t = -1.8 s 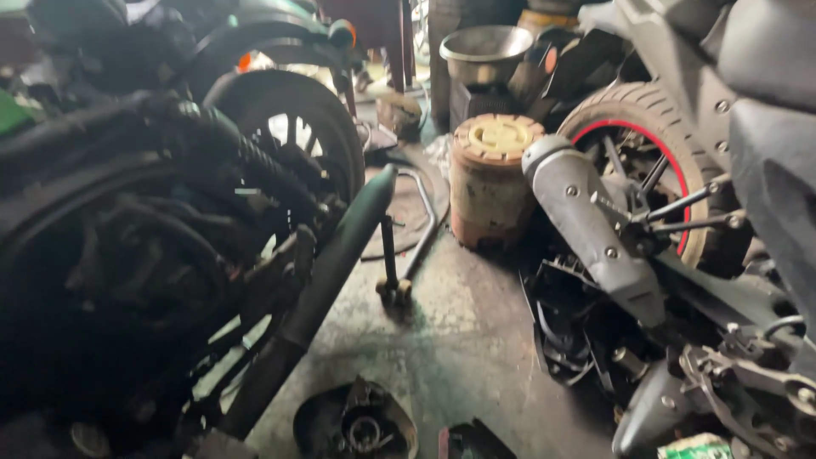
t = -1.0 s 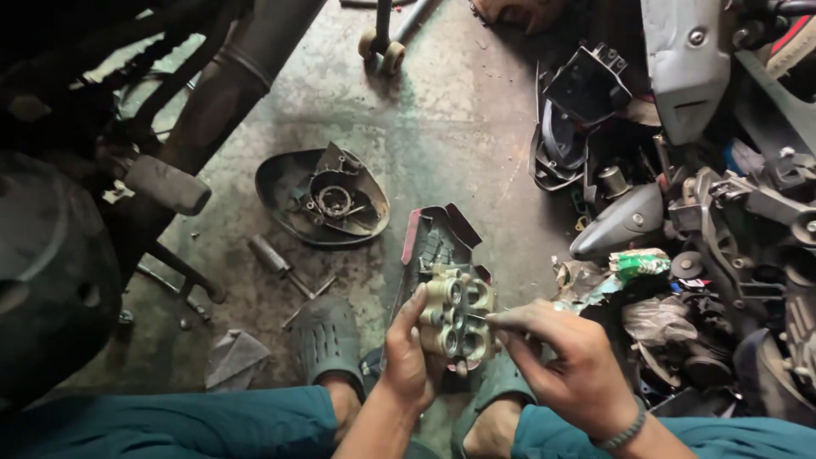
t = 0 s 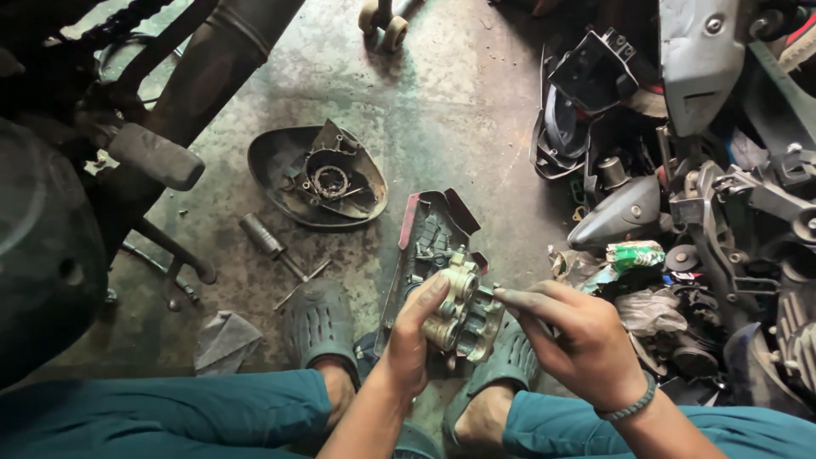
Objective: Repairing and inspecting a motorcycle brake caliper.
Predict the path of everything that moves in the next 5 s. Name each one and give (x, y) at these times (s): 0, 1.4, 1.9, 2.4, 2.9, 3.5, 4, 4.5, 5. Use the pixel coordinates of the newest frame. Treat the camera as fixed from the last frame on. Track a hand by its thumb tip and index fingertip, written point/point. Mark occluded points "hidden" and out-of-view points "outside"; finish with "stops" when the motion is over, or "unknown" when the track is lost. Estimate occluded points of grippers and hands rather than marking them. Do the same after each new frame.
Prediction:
gold brake caliper: (463, 314) (451, 317) (452, 314) (459, 320) (464, 297) (453, 327) (445, 335) (446, 304) (457, 295)
thin metal pick: (486, 292) (463, 296) (476, 294) (488, 292) (499, 291) hidden hidden (476, 329) hidden
left hand: (441, 278)/(476, 281) (444, 275)/(464, 286) (440, 276)/(455, 285) (445, 283)/(465, 284) (468, 326)/(455, 253) (444, 312)/(452, 290) (420, 316)/(446, 289) (416, 268)/(443, 272) (442, 273)/(457, 253)
right hand: (520, 318)/(500, 292) (506, 328)/(475, 293) (504, 322)/(469, 289) (515, 333)/(480, 297) (529, 300)/(495, 287) (514, 344)/(478, 311) (505, 358)/(477, 327) (494, 335)/(469, 324) (508, 351)/(484, 344)

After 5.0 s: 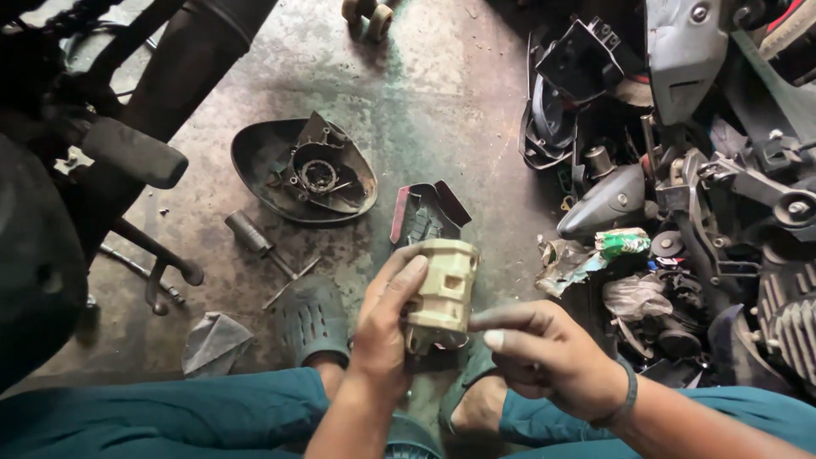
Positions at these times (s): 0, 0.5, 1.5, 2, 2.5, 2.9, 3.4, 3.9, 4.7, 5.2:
thin metal pick: hidden hidden (489, 329) (451, 337) (439, 319) (445, 307) (450, 293) (453, 278) stops
left hand: (424, 266)/(440, 244) (437, 266)/(440, 244) (420, 321)/(456, 230) (420, 314)/(448, 255) (423, 275)/(446, 264) (427, 252)/(437, 269) (403, 237)/(444, 253) (425, 246)/(453, 251) (423, 256)/(446, 267) (432, 262)/(440, 270)
right hand: (497, 342)/(473, 335) (485, 346)/(474, 339) (525, 336)/(483, 329) (499, 376)/(464, 344) (483, 349)/(448, 324) (485, 332)/(456, 313) (481, 318)/(457, 300) (490, 302)/(469, 277) (485, 299)/(457, 282) (491, 301)/(459, 278)

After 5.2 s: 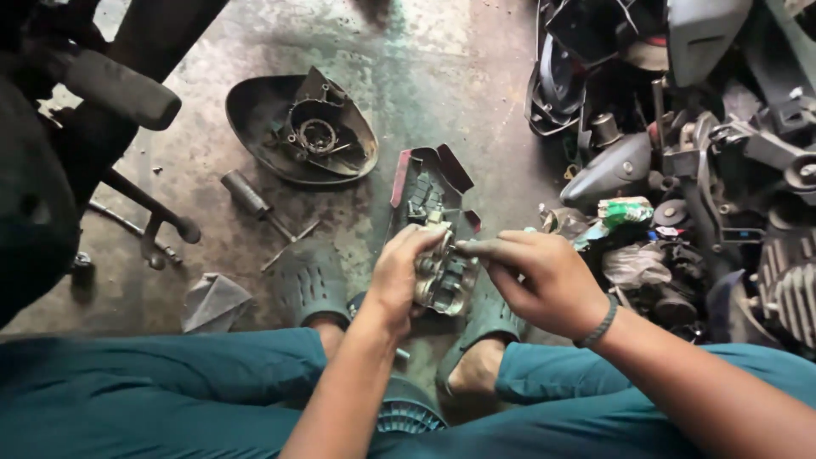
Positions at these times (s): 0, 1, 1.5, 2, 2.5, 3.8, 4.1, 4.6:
gold brake caliper: (442, 270) (441, 273) (437, 269) (441, 271) (430, 286) (433, 268) stops
thin metal pick: (453, 249) (458, 250) (445, 246) (447, 257) (449, 268) (443, 247) stops
left hand: (437, 231)/(444, 240) (431, 229)/(440, 241) (426, 221)/(443, 239) (428, 232)/(443, 240) (442, 243)/(433, 247) (418, 222)/(425, 241) (412, 221)/(422, 235) (414, 228)/(424, 234)
right hand: (496, 271)/(464, 247) (486, 259)/(469, 247) (483, 263)/(463, 247) (490, 263)/(454, 243) (474, 282)/(459, 268) (479, 269)/(461, 252) (486, 271)/(445, 244) (475, 279)/(444, 250)

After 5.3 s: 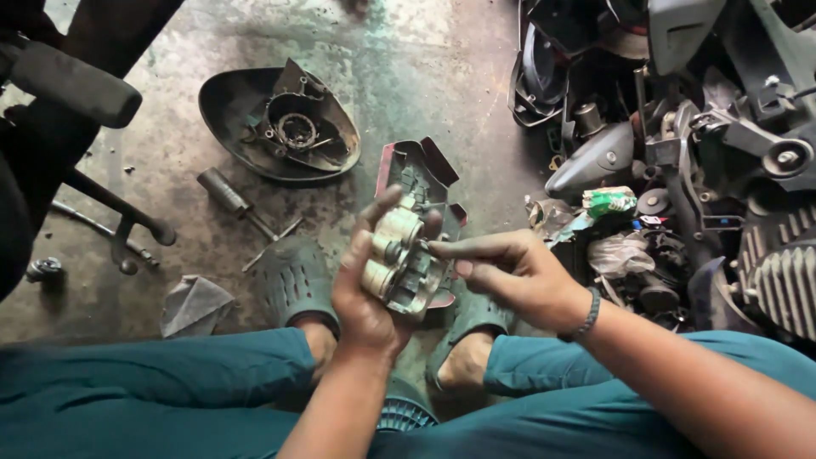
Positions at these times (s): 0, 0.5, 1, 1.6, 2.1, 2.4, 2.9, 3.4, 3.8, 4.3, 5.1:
gold brake caliper: (403, 261) (408, 276) (400, 274) (412, 289) (424, 252) (431, 276) (458, 259) (431, 249) (428, 254) (426, 252) (437, 262)
thin metal pick: (426, 246) (429, 266) hidden hidden hidden (439, 214) (592, 133) (461, 228) (458, 232) (454, 230) (457, 242)
left hand: (369, 231)/(398, 191) (388, 235)/(407, 224) (381, 235)/(400, 221) (408, 228)/(403, 226) (387, 213)/(396, 215) (400, 230)/(417, 229) (400, 220)/(423, 202) (365, 208)/(433, 197) (374, 207)/(437, 204) (379, 205)/(432, 204) (412, 211)/(442, 218)
right hand: (466, 272)/(439, 252) (463, 291)/(428, 265) (460, 290)/(426, 255) (452, 309)/(438, 291) (463, 265)/(447, 259) (477, 228)/(455, 215) (601, 192)/(586, 110) (512, 260)/(478, 229) (503, 264)/(470, 233) (498, 260)/(464, 231) (504, 264)/(471, 239)

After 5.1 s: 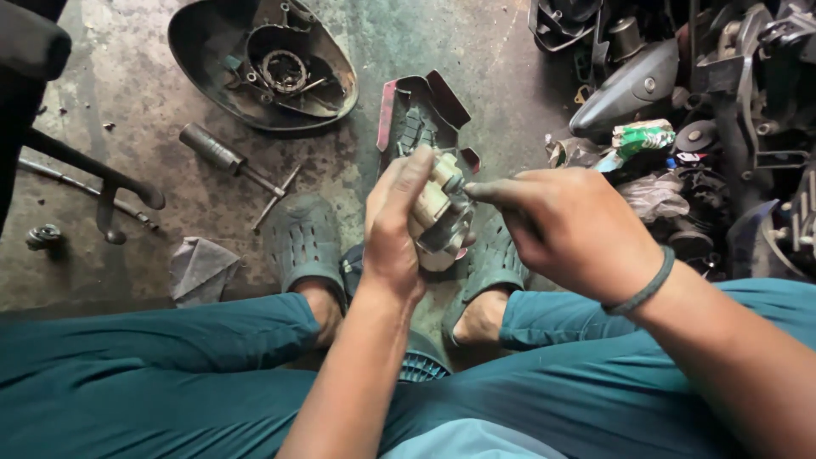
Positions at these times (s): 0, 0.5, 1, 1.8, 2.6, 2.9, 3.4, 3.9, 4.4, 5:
gold brake caliper: (440, 210) (437, 213) (428, 231) (431, 231) (437, 233) (443, 220) (417, 215) (402, 208) (439, 150) (418, 186)
thin metal pick: (462, 189) (468, 199) (468, 214) (467, 219) (465, 222) (469, 209) (449, 213) (463, 193) (477, 170) (429, 219)
left hand: (411, 153)/(445, 163) (407, 169)/(454, 157) (401, 179)/(436, 169) (398, 188)/(440, 171) (412, 197)/(441, 175) (386, 194)/(453, 153) (376, 163)/(407, 164) (352, 179)/(407, 146) (366, 176)/(401, 130) (358, 167)/(403, 147)
right hand: (512, 212)/(477, 185) (507, 208)/(475, 203) (494, 212)/(463, 206) (496, 220)/(464, 211) (498, 231)/(468, 220) (511, 221)/(477, 214) (475, 238)/(449, 205) (480, 223)/(434, 184) (507, 190)/(466, 171) (445, 237)/(422, 208)

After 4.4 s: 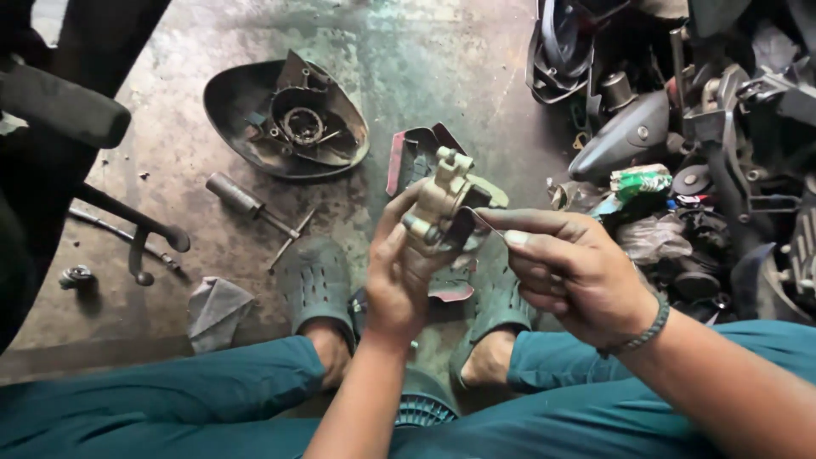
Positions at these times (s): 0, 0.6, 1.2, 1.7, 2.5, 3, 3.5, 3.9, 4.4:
gold brake caliper: (451, 204) (431, 236) (426, 223) (424, 231) (425, 233) (404, 250) (397, 252) (403, 259) (399, 260)
thin metal pick: (487, 223) (442, 268) (437, 257) (433, 258) (466, 220) (442, 230) (419, 240) (440, 255) (434, 258)
left hand: (384, 229)/(416, 185) (376, 219)/(417, 198) (383, 218)/(414, 194) (377, 224)/(407, 208) (420, 261)/(427, 191) (358, 214)/(398, 199) (338, 215)/(392, 202) (323, 228)/(396, 207) (314, 233)/(394, 210)
right hand: (515, 243)/(476, 224) (457, 286)/(435, 257) (458, 283)/(431, 255) (448, 275)/(423, 246) (501, 225)/(460, 215) (468, 261)/(430, 231) (460, 267)/(429, 237) (465, 268)/(439, 248) (466, 278)/(444, 256)

